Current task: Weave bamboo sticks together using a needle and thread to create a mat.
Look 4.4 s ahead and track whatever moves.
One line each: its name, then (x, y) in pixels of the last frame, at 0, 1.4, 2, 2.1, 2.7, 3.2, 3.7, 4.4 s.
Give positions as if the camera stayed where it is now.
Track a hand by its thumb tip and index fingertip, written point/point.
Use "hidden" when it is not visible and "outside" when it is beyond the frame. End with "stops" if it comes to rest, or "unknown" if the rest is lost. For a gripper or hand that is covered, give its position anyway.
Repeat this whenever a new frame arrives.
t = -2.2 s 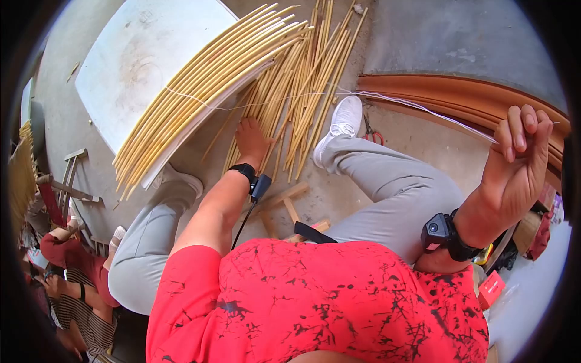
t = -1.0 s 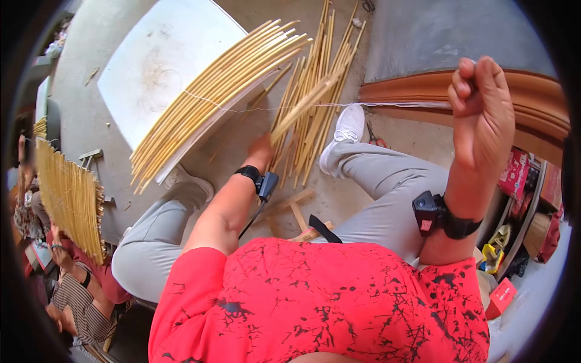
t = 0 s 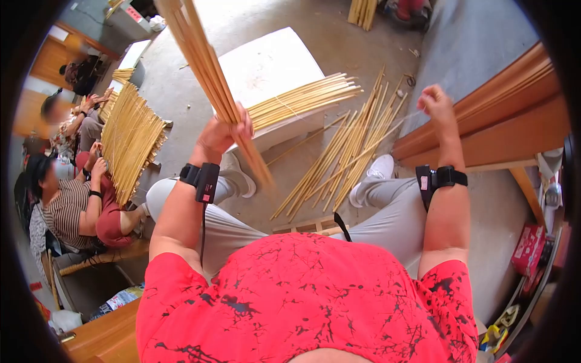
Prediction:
needle with white thread: (420, 111) hidden hidden hidden hidden (383, 34) hidden hidden
bundle of bamboo sticks: (216, 91) (211, 9) outside outside (313, 52) (321, 70) (332, 75) (318, 84)
left hand: (242, 124)/(242, 117) (229, 33)/(226, 29) (229, 33)/(214, 25) (238, 38)/(224, 25) (283, 149)/(297, 140) (290, 150)/(302, 141) (301, 150)/(302, 138) (295, 140)/(294, 139)
right hand: (420, 92)/(421, 91) (183, 22)/(190, 13) outside outside (317, 24)/(319, 15) (357, 30)/(373, 20) (359, 35)/(376, 23) (388, 33)/(384, 35)

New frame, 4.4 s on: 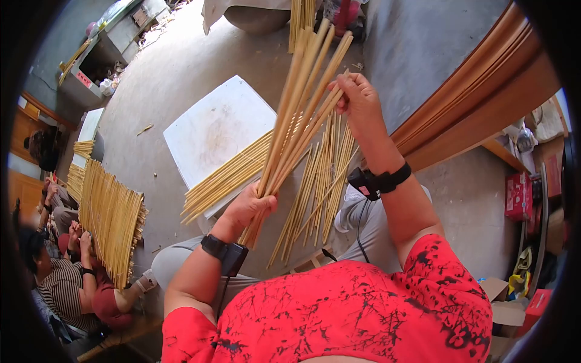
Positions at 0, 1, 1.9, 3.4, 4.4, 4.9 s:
bundle of bamboo sticks: (286, 141) (175, 143) (258, 163) (174, 144) (183, 157) (178, 169)
pair of bamboo sticks: hidden (259, 125) (224, 149) (252, 102) (338, 180) (297, 227)
left hand: (279, 199)/(275, 196) (168, 150)/(167, 153) (257, 183)/(245, 179) (193, 152)/(188, 153) (201, 153)/(198, 156) (196, 162)/(192, 163)
right hand: (342, 75)/(338, 77) (305, 94)/(304, 97) (254, 116)/(257, 119) (233, 113)/(234, 110) (328, 181)/(328, 179) (292, 224)/(290, 226)

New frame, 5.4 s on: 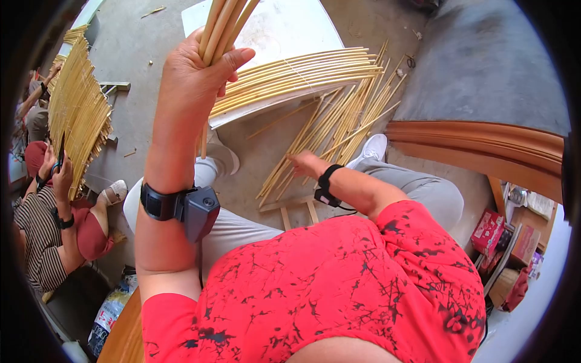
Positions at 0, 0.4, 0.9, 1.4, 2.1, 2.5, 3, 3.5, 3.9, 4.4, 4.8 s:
needle with white thread: hidden (408, 98) (420, 87) (420, 87) (422, 88) (422, 88) (422, 88) stops
bundle of bamboo sticks: (213, 45) (250, 45) (263, 44) (267, 54) (267, 50) (271, 51) (272, 48) stops
left hand: (253, 49)/(239, 45) (245, 73)/(229, 66) (246, 46)/(246, 53) (253, 67)/(243, 54) (266, 53)/(265, 39) (272, 55)/(270, 41) (275, 50)/(267, 34) (274, 44)/(265, 29) unknown
right hand: (286, 154)/(290, 159) (431, 81)/(413, 82) (427, 80)/(419, 84) (424, 80)/(418, 84) (428, 83)/(420, 86) (427, 82)/(418, 85) (426, 82)/(417, 84) stops

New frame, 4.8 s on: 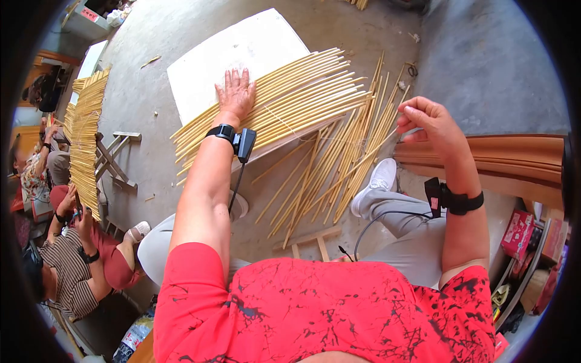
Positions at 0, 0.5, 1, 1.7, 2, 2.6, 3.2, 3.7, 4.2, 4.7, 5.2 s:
needle with white thread: (403, 112) (423, 107) hidden hidden hidden hidden hidden hidden hidden hidden hidden
left hand: (253, 82)/(245, 67) (96, 106)/(112, 93) (110, 143)/(127, 125) (272, 257)/(267, 237) (272, 257)/(269, 237) (269, 258)/(275, 234) (270, 256)/(272, 233) (269, 258)/(270, 235) (271, 251)/(276, 227) stops
right hand: (407, 105)/(401, 110) (433, 97)/(426, 99) (363, 121)/(362, 122) (238, 137)/(238, 106) (236, 138)/(239, 105) (246, 93)/(253, 70) unknown

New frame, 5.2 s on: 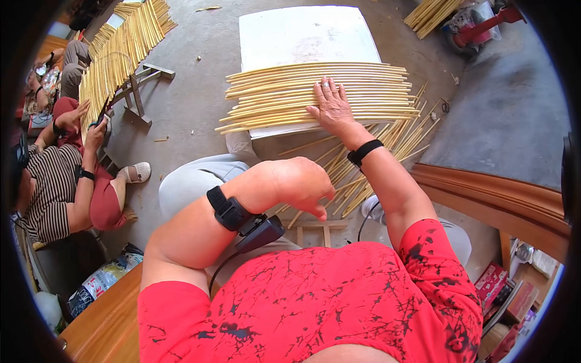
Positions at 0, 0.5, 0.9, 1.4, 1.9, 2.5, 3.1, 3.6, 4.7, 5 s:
single bamboo stick: hidden hidden hidden hidden hidden (324, 76) (323, 78) (354, 51) (328, 175) (324, 178)
left hand: (321, 217)/(325, 196) (321, 216)/(324, 196) (319, 215)/(322, 196) (320, 216)/(321, 197) (319, 215)/(320, 196) (318, 213)/(322, 192) (318, 211)/(317, 193) (320, 211)/(322, 191) (306, 193)/(307, 175) (303, 190)/(303, 173)
right hand: (306, 105)/(317, 80) (306, 101)/(315, 79) (305, 98)/(315, 80) (304, 96)/(314, 74) (305, 93)/(314, 72) (324, 76)/(322, 74) (326, 74)/(322, 68) (361, 54)/(358, 50) (341, 185)/(338, 177) (382, 129)/(383, 124)

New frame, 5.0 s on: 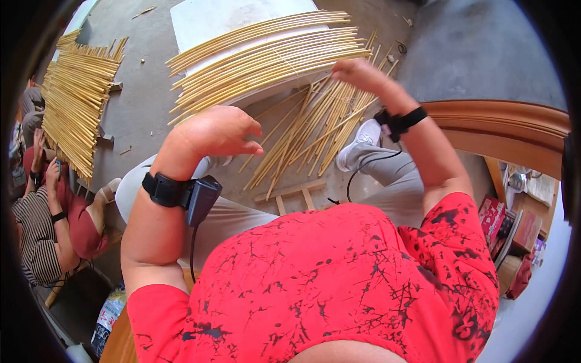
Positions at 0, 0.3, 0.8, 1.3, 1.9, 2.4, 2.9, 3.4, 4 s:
needle with white thread: hidden hidden hidden (353, 99) (519, 56) hidden (556, 121) (496, 89) (482, 96)
single bamboo stick: hidden hidden hidden hidden hidden (277, 117) (297, 96) (318, 123) (331, 110)
left hand: (255, 150)/(253, 134) (254, 150)/(249, 140) (263, 140)/(251, 130) (273, 137)/(258, 129) (257, 112)/(254, 99) (279, 139)/(273, 116) (308, 100)/(296, 81) (327, 118)/(326, 121) (343, 117)/(340, 108)
right hand: (332, 74)/(332, 68) (378, 69)/(380, 68) (342, 106)/(341, 107) (354, 99)/(354, 99) unknown

